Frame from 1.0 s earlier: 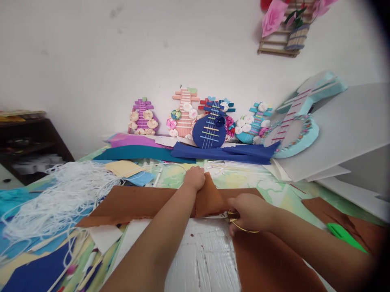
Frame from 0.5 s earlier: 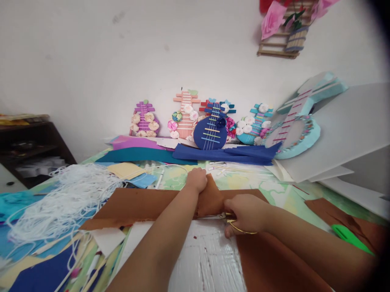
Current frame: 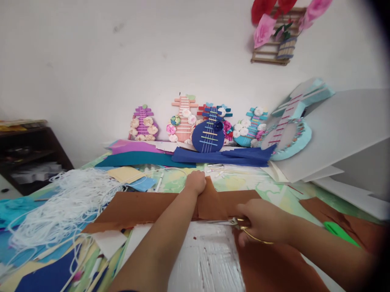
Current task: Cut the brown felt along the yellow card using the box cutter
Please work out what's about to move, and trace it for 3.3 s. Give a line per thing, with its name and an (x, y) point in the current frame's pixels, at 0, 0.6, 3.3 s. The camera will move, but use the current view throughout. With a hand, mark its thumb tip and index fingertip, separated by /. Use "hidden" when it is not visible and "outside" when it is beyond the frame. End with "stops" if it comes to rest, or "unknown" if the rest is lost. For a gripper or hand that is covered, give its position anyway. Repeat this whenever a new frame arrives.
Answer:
gold-handled scissors: (235, 222) (282, 196) (324, 191)
small brown felt scrap: hidden (218, 188) (305, 217)
right hand: (239, 246)/(248, 227) (267, 206)/(275, 198) (336, 202)/(338, 202)

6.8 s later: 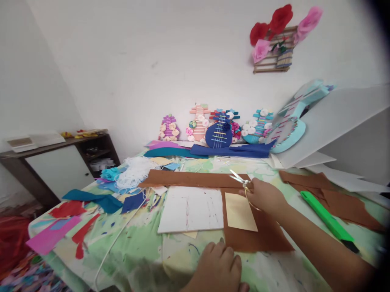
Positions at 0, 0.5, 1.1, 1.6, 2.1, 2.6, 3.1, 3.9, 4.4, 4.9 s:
gold-handled scissors: (245, 184) (228, 203) (231, 208) (230, 201) (229, 200) (228, 201) (229, 204) (226, 212) (227, 202) (226, 202)
yellow card: (240, 212) (230, 207) (233, 212) (233, 204) (231, 203) (230, 203) (231, 207) (229, 215) (230, 206) (230, 205)
left hand: (249, 285)/(235, 264) (253, 276)/(239, 257) (213, 196)/(212, 203) (218, 178)/(218, 173) (217, 177)/(217, 172) (218, 175)/(217, 171) (213, 205)/(207, 216) (244, 278)/(234, 255) (234, 257)/(235, 258) (231, 252)/(234, 256)
right hand: (240, 191)/(248, 190) (229, 213)/(231, 203) (235, 217)/(232, 204) (234, 211)/(230, 195) (233, 207)/(228, 192) (231, 210)/(228, 193) (232, 213)/(229, 198) (230, 219)/(228, 210) (231, 208)/(230, 199) (229, 210)/(232, 204)

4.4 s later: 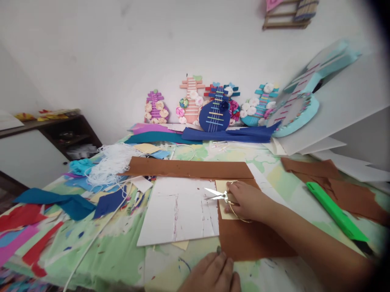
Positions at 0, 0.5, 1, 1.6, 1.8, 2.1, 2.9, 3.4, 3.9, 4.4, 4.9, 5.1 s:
gold-handled scissors: (225, 196) (224, 196) (224, 197) (224, 198) (224, 197) (224, 198) (225, 207) (225, 210) (222, 206) (221, 204) (227, 208) (227, 208)
yellow card: (229, 200) (228, 200) (228, 200) (228, 201) (228, 201) (228, 201) (229, 210) (228, 214) (225, 212) (224, 210) (229, 213) (229, 214)
wide brown felt sheet: (251, 231) (251, 231) (251, 231) (251, 226) (252, 226) (251, 227) (251, 236) (253, 243) (252, 242) (252, 242) (254, 246) (252, 247)
left hand: (235, 274)/(236, 271) (233, 272)/(235, 269) (235, 281)/(237, 279) (229, 249)/(228, 251) (228, 248)/(227, 257) (225, 245)/(225, 255) (223, 275)/(229, 275) (237, 287)/(234, 281) (237, 287)/(237, 273) (238, 288)/(236, 271) outside/(235, 271) (241, 291)/(235, 269)
right hand: (230, 204)/(228, 192) (228, 206)/(231, 198) (228, 205)/(232, 201) (227, 208)/(232, 202) (228, 207)/(232, 201) (228, 208)/(232, 201) (230, 219)/(231, 205) (231, 220)/(232, 212) (225, 219)/(230, 213) (228, 215)/(230, 211) (229, 220)/(231, 207) (230, 221)/(231, 206)

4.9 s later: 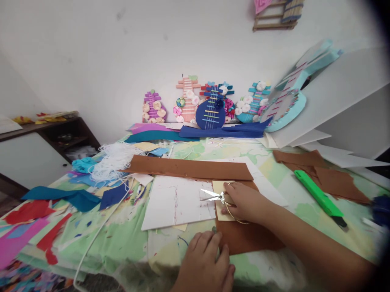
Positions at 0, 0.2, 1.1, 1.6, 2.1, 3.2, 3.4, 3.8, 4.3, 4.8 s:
gold-handled scissors: (222, 198) (222, 197) (221, 197) (220, 195) (220, 195) (221, 191) (221, 189) (220, 187) (219, 187) (218, 190)
long brown felt strip: (190, 169) (190, 169) (190, 169) (190, 169) (190, 169) (181, 170) (181, 170) (177, 173) (180, 169) (179, 170)
left hand: (233, 265)/(229, 248) (233, 262)/(228, 247) (234, 263)/(227, 236) (235, 267)/(227, 240) (233, 267)/(227, 239) (197, 165)/(195, 161) (196, 164)/(193, 161) (194, 163)/(191, 160) (189, 168)/(187, 175) (245, 260)/(234, 238)
right hand: (224, 207)/(226, 197) (225, 208)/(226, 196) (223, 211)/(225, 196) (222, 207)/(225, 196) (222, 206)/(225, 197) (223, 207)/(223, 194) (223, 207)/(223, 193) (222, 206)/(222, 191) stops

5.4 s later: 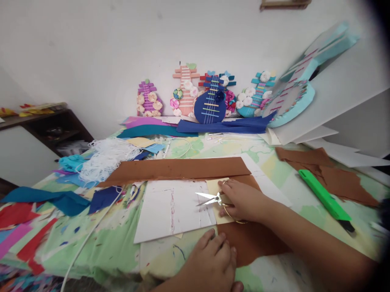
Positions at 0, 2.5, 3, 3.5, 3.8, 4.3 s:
gold-handled scissors: (218, 199) (260, 176) stops
yellow card: (221, 203) (229, 202) stops
green box cutter: (326, 200) hidden (232, 156) (239, 157) (237, 164) (243, 159)
left hand: (243, 280)/(237, 250) (241, 236)/(232, 202) (230, 210)/(232, 203) (231, 204)/(231, 203) (230, 220)/(234, 206) (231, 213)/(233, 199)

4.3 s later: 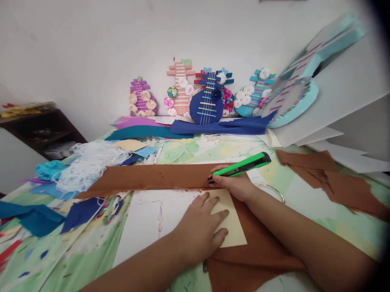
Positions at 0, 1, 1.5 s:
green box cutter: (240, 167) (292, 211) (351, 261)
right hand: (213, 177)/(212, 172) (242, 285)/outside (295, 241)/(277, 220)

